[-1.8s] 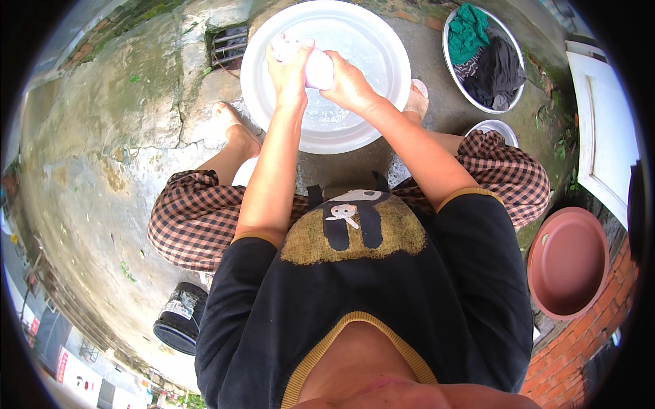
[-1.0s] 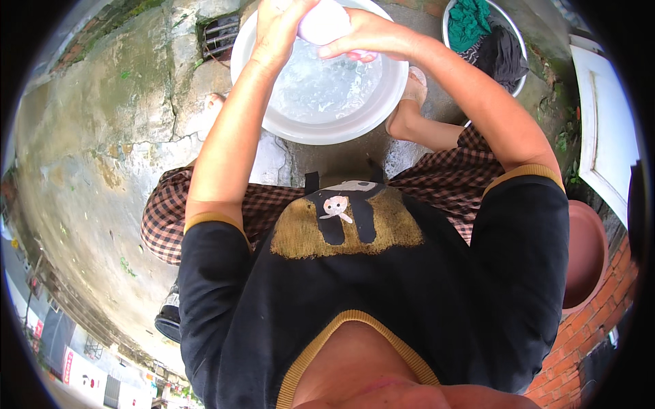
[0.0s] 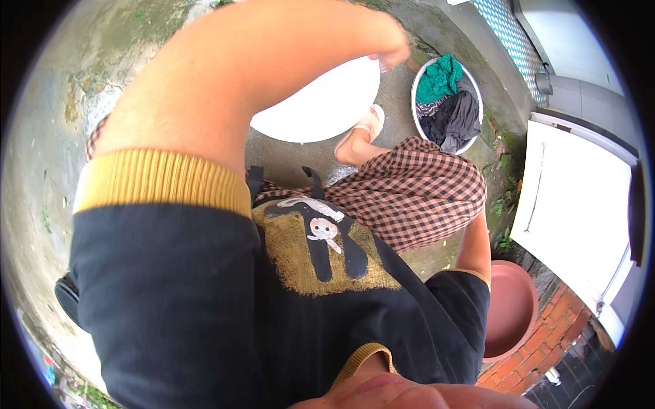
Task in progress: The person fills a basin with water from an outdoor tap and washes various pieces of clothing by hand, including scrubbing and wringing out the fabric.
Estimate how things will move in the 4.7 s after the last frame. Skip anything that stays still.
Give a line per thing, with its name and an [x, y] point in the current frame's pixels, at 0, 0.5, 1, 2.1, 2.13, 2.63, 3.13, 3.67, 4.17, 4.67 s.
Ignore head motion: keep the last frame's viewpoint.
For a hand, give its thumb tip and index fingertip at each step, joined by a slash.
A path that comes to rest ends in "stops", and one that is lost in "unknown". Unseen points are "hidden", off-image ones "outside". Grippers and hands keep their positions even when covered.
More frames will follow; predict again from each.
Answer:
black trousers: [457, 116] [457, 116] [464, 112] [345, 18] [341, 21] [289, 63] [287, 70] [288, 74] [300, 17] outside
left hand: [368, 66]/[363, 60] [374, 55]/[377, 50] [287, 98]/[289, 94] [266, 49]/[261, 33] [265, 56]/[261, 41] [279, 60]/[270, 44] [269, 96]/[272, 76] [258, 58]/[257, 60] outside unknown
right hand: [451, 188]/[458, 177] [446, 122]/[471, 115] [469, 125]/[482, 122] outside outside [306, 32]/[311, 35] [291, 93]/[292, 65] [302, 77]/[309, 64] outside unknown

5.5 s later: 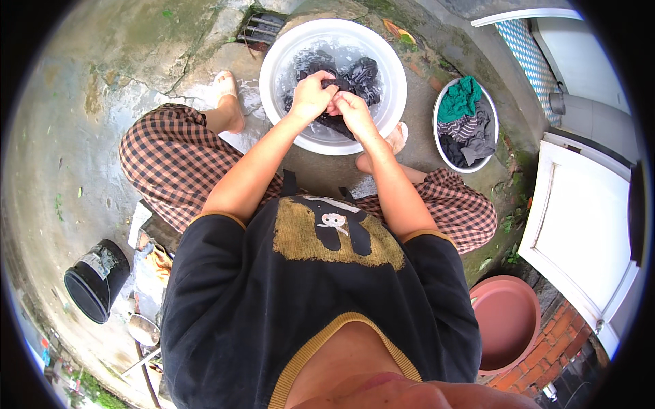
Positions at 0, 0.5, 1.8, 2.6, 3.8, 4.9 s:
black trousers: [343, 87] [342, 84] [361, 80] [348, 108] [352, 98] [334, 96]
left hand: [333, 87]/[331, 80] [362, 113]/[350, 94] [343, 90]/[357, 94] [340, 86]/[342, 85] [345, 92]/[344, 93] [377, 109]/[378, 104]
right hand: [336, 98]/[329, 101] [363, 84]/[366, 72] [391, 75]/[381, 66] [344, 90]/[332, 84] [342, 92]/[340, 70] unknown

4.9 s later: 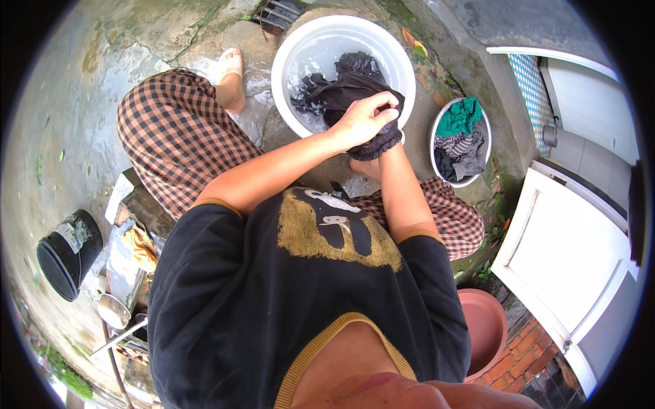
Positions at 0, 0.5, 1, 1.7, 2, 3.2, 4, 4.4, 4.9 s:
black trousers: [353, 94] [377, 87] [367, 107] [366, 88] [369, 95] [344, 106] [361, 94] [344, 80] [366, 82]
left hand: [393, 115]/[394, 110] [389, 99]/[388, 91] [371, 93]/[369, 94] [395, 113]/[392, 112] [367, 105]/[364, 88] [314, 76]/[311, 78] [306, 33]/[318, 35] [378, 103]/[380, 87] [374, 97]/[373, 108]

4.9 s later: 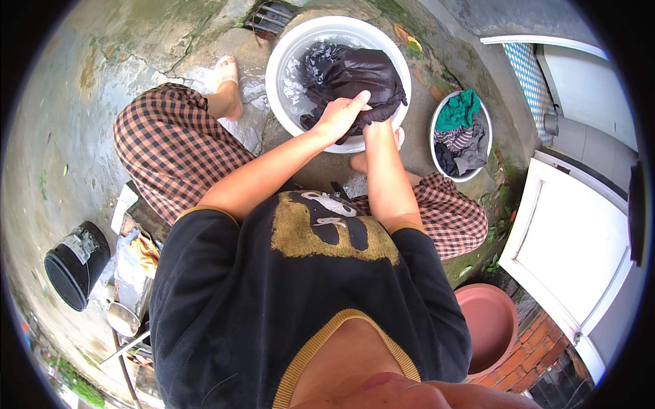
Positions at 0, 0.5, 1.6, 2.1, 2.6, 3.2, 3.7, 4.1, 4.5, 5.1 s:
black trousers: [356, 82] [359, 92] [362, 71] [355, 105] [345, 87] [358, 107] [345, 85] [361, 88] [367, 88] [352, 84]
left hand: [364, 95]/[365, 107] [355, 88]/[355, 88] [381, 105]/[388, 97] [353, 88]/[354, 84] [391, 125]/[400, 118] [367, 90]/[369, 88] [398, 125]/[395, 118] [360, 136]/[374, 112] [349, 92]/[352, 77] [306, 51]/[315, 54]
right hand: [371, 75]/[363, 67] [361, 85]/[357, 74] [370, 77]/[371, 67] [346, 90]/[349, 73] [351, 85]/[354, 69] [349, 84]/[352, 67] [351, 84]/[353, 68] [344, 70]/[347, 63] [348, 87]/[347, 81] [465, 67]/[456, 64]

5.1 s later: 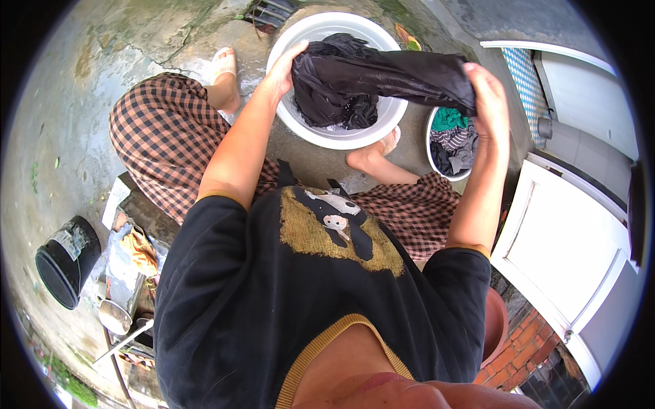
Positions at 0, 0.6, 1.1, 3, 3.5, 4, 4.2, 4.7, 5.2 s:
black trousers: [353, 80] [352, 86] [333, 97] [356, 69] [360, 67] [364, 65] [343, 80] [322, 85] [323, 83]
left hand: [307, 45]/[314, 48] [317, 40]/[316, 30] [367, 143]/[372, 136] outside unknown
right hand: [466, 68]/[457, 64] [475, 67]/[473, 63] [354, 106]/[358, 88] [441, 68]/[433, 59] unknown

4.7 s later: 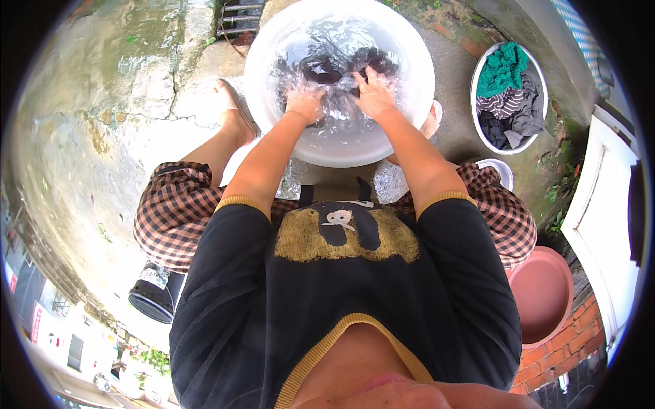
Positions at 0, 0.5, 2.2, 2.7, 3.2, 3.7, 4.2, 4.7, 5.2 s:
black trousers: [336, 74] [335, 71] hidden [348, 58] [332, 63] [338, 64] [337, 58] [340, 35] [342, 68]
left hand: [324, 105]/[326, 88] [308, 92]/[321, 85] unknown
right hand: [352, 99]/[353, 72] [368, 75]/[357, 66] unknown

